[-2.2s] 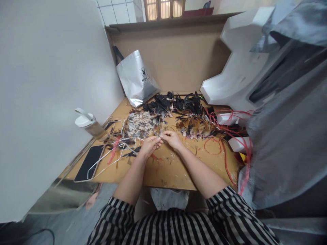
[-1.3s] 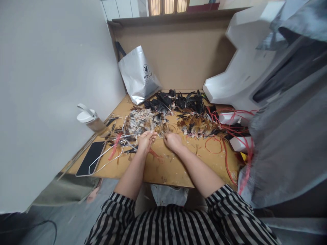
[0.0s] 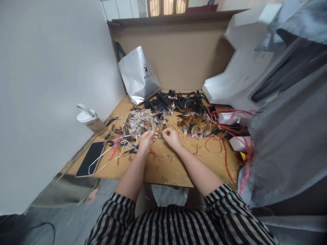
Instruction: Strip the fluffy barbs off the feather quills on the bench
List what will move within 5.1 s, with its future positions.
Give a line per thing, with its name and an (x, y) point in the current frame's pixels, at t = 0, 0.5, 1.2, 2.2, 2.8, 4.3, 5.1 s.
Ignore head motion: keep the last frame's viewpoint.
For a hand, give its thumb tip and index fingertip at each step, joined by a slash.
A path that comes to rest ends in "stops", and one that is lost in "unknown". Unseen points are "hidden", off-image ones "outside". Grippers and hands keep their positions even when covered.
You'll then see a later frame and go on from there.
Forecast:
bunch of brown feathers: (151, 127) (150, 127) (150, 127) (159, 130) stops
left hand: (154, 132)/(155, 132) (154, 131)/(155, 132) (154, 131)/(154, 131) (161, 135)/(162, 136) (162, 136)/(162, 138) (161, 136)/(161, 137) (160, 136)/(159, 137)
right hand: (164, 133)/(163, 134) (159, 138)/(159, 137) (160, 136)/(160, 137) (163, 130)/(165, 132) (162, 132)/(164, 132) stops

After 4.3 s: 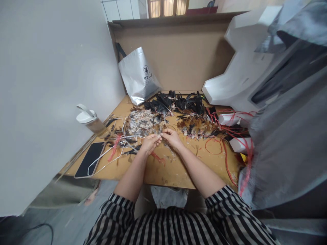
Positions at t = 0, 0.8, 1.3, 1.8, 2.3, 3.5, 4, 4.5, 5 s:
right hand: (161, 134)/(163, 134) (162, 134)/(162, 135) (161, 134)/(162, 135) (162, 134)/(162, 135) (172, 144)/(172, 145) (164, 134)/(164, 134) (162, 134)/(164, 134) (162, 134)/(163, 133) (163, 133)/(165, 135)

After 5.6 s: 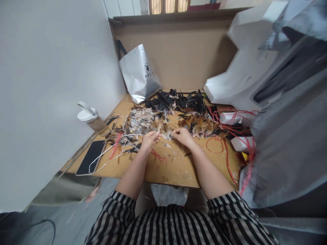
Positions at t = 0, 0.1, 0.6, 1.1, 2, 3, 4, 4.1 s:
left hand: (160, 133)/(160, 134) (160, 133)/(160, 134) (160, 133)/(160, 134) (161, 134)/(162, 135) (164, 136)/(164, 138) stops
right hand: (172, 134)/(172, 136) (172, 136)/(172, 137) (171, 135)/(170, 136) (168, 132)/(168, 132) (165, 133)/(166, 134) (176, 129)/(175, 130) (172, 128)/(173, 131) (170, 130)/(170, 132)

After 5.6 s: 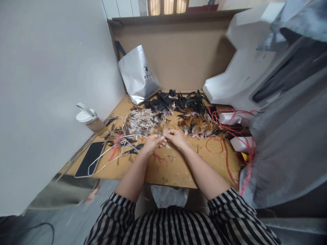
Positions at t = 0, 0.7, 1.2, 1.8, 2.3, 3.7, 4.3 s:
right hand: (164, 134)/(166, 136) (164, 134)/(166, 135) (164, 134)/(165, 135) (164, 135)/(165, 136) (175, 130)/(175, 131) unknown

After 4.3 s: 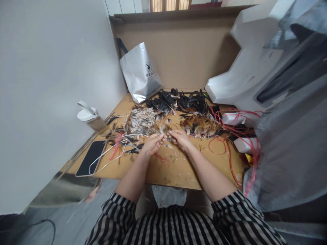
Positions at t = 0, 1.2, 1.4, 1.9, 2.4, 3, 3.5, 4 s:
bunch of brown feathers: (162, 129) (162, 128) (163, 128) (165, 129) (164, 129) (154, 126) (154, 124) (149, 123)
short red plastic string: (160, 158) (160, 158) (160, 158) (160, 158) (160, 158) (160, 158) (160, 159) (168, 137)
left hand: (164, 136)/(165, 136) (165, 137)/(165, 139) (165, 136)/(166, 139) (167, 137)/(167, 141) (167, 137)/(167, 141) (158, 131)/(159, 133) (158, 131)/(159, 132) (153, 130)/(153, 129)
right hand: (169, 132)/(168, 135) (168, 133)/(167, 133) (167, 134)/(167, 134) (167, 135)/(167, 135) (167, 134)/(167, 136) (164, 148)/(163, 149) (167, 160)/(168, 160) (170, 138)/(171, 138)

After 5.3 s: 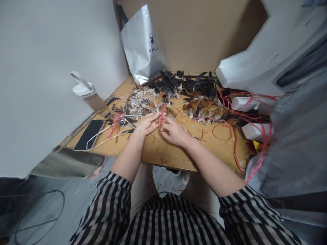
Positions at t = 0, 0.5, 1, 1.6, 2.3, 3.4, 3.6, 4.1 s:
bunch of brown feathers: (158, 108) (162, 108) (164, 109) (164, 108) (164, 106) (157, 105) (153, 103) (141, 108)
left hand: (160, 115)/(160, 115) (162, 117)/(162, 117) (165, 120)/(166, 119) (166, 118)/(167, 118) (165, 117)/(166, 117) (161, 114)/(161, 113) (157, 112)/(158, 111) (145, 116)/(145, 116)
right hand: (162, 132)/(162, 132) (169, 117)/(167, 115) (169, 117)/(169, 117) (171, 115)/(170, 117) (170, 117)/(171, 118) (173, 114)/(175, 116) (181, 110)/(182, 111) (200, 103)/(202, 104)

